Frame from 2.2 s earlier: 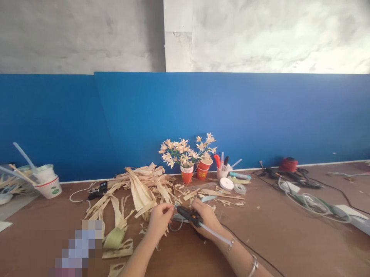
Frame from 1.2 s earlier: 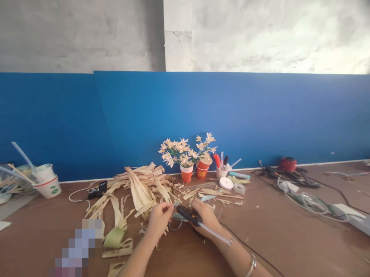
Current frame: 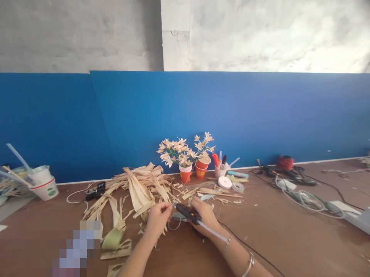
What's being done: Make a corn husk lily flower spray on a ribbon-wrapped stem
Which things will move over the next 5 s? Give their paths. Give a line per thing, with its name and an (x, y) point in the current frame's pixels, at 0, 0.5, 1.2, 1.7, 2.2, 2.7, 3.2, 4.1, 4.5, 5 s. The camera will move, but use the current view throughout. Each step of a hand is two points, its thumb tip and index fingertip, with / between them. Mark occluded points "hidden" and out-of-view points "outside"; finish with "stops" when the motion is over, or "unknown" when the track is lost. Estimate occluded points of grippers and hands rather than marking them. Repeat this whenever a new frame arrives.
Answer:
black hot glue gun: (190, 214) (190, 214) (190, 214) (190, 213) (190, 213) (193, 212) (233, 199) (236, 206) stops
light blue ribbon: (177, 217) (177, 217) (177, 217) (177, 217) (177, 217) (179, 215) (187, 215) (176, 217) (177, 215) (178, 213)
right hand: (193, 216)/(193, 215) (193, 216)/(193, 215) (193, 215)/(193, 215) (193, 215)/(194, 215) (193, 216)/(193, 214) (194, 215)/(194, 214) (237, 206)/(235, 199) (176, 207)/(179, 210) stops

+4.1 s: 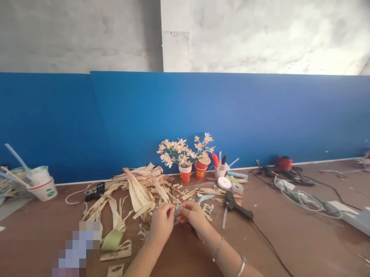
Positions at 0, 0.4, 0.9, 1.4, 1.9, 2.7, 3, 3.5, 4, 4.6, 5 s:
corn husk lily spray with blue-wrapped stem: (176, 209) (176, 210) (177, 209) (179, 207) (185, 204) (180, 206) (180, 221) (183, 231) (181, 215) (174, 202) (178, 218)
light blue ribbon: (176, 218) (177, 216) (178, 213) (203, 200) (188, 214) (186, 216) (187, 217) (187, 219) (188, 214) (183, 214) (186, 214)
left hand: (172, 209)/(177, 211) (172, 208)/(178, 210) (172, 208)/(176, 212) (175, 208)/(178, 210) (179, 213)/(184, 202) (164, 198)/(168, 199) (181, 220)/(183, 215) (180, 227)/(186, 229) (177, 212)/(178, 203) (177, 205)/(177, 203) (160, 196)/(162, 193)
right hand: (176, 207)/(179, 211) (177, 208)/(178, 211) (178, 207)/(179, 210) (178, 204)/(181, 211) (189, 200)/(192, 204) (195, 196)/(197, 200) (189, 203)/(193, 208) (189, 212)/(193, 215) (190, 203)/(195, 206) (189, 199)/(191, 203) (190, 199)/(194, 204)

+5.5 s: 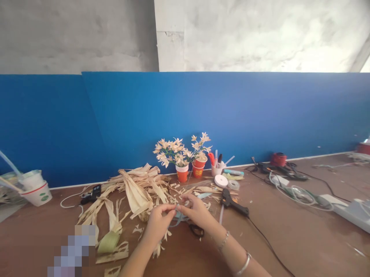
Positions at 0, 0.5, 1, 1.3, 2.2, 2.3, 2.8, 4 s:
corn husk lily spray with blue-wrapped stem: (169, 218) (162, 222) (159, 233) (159, 220) (171, 211) (172, 212) (172, 219) (168, 218)
black-handled scissors: (194, 226) (192, 222) (199, 220) (206, 208) (187, 214) (185, 214) (176, 217) (174, 215)
light blue ribbon: (180, 217) (178, 216) (179, 216) (179, 219) (179, 217) (177, 218) (171, 218) (170, 220)
left hand: (175, 211)/(178, 208) (169, 204)/(168, 200) (167, 218)/(167, 217) (163, 201)/(161, 200) (163, 201)/(161, 200) (164, 201)/(162, 201) (163, 201)/(165, 200) (167, 203)/(165, 204)
right hand: (178, 208)/(179, 201) (198, 225)/(193, 218) (208, 227)/(197, 222) (202, 216)/(200, 211) (190, 223)/(187, 216) (187, 224)/(185, 217) (177, 227)/(177, 219) (171, 225)/(173, 216)

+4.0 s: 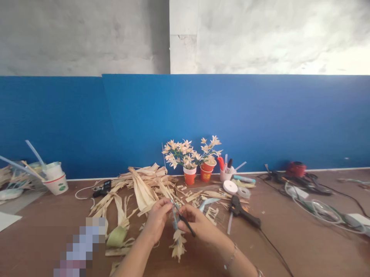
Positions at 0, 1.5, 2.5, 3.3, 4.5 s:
corn husk lily spray with blue-wrapped stem: (175, 219) (172, 211) (183, 218) (184, 219) (182, 229)
light blue ribbon: (176, 222) (180, 222) (176, 224) (174, 226) (184, 214)
left hand: (174, 204)/(172, 206) (165, 197)/(164, 199) (177, 204)/(173, 208) (180, 209)/(176, 211) (182, 214)/(180, 220)
right hand: (177, 227)/(179, 218) (194, 218)/(185, 209) (186, 220)/(182, 213) (182, 222)/(182, 216) (192, 219)/(186, 209)

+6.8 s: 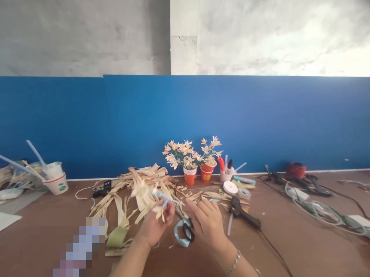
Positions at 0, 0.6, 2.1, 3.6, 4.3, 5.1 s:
corn husk lily spray with blue-wrapped stem: (162, 197) (168, 183) (174, 178) (177, 190) (181, 189) (184, 191)
left hand: (166, 202)/(170, 207) (173, 179)/(172, 179) (174, 179)/(176, 174) (177, 179)/(176, 180) (181, 181)/(178, 182) (185, 184)/(182, 186)
right hand: (192, 209)/(186, 201) (178, 198)/(178, 206) (175, 185)/(176, 191) (186, 179)/(183, 182) (186, 180)/(188, 184) (186, 181)/(187, 186)

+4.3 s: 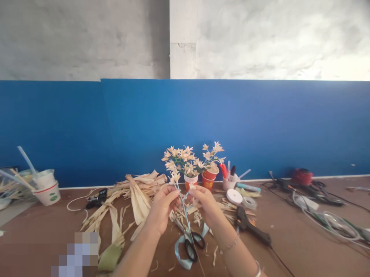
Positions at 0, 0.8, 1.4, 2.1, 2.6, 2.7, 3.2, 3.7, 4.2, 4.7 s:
corn husk lily spray with blue-wrapped stem: (182, 201) (185, 202) (189, 201) (192, 199) (181, 193) (180, 193) (184, 195) (185, 196) stops
left hand: (182, 191)/(178, 193) (186, 195)/(183, 197) (183, 190)/(179, 196) (194, 204)/(191, 208) (182, 191)/(184, 192) (181, 191)/(183, 191) (184, 194)/(185, 196) (185, 198)/(186, 197) (187, 197)/(187, 199) (190, 203)/(186, 206)
right hand: (187, 191)/(190, 195) (187, 191)/(188, 197) (195, 184)/(195, 189) (199, 181)/(200, 188) (198, 180)/(196, 174) (194, 187)/(195, 173) (190, 191)/(189, 187) (191, 192)/(187, 193) stops

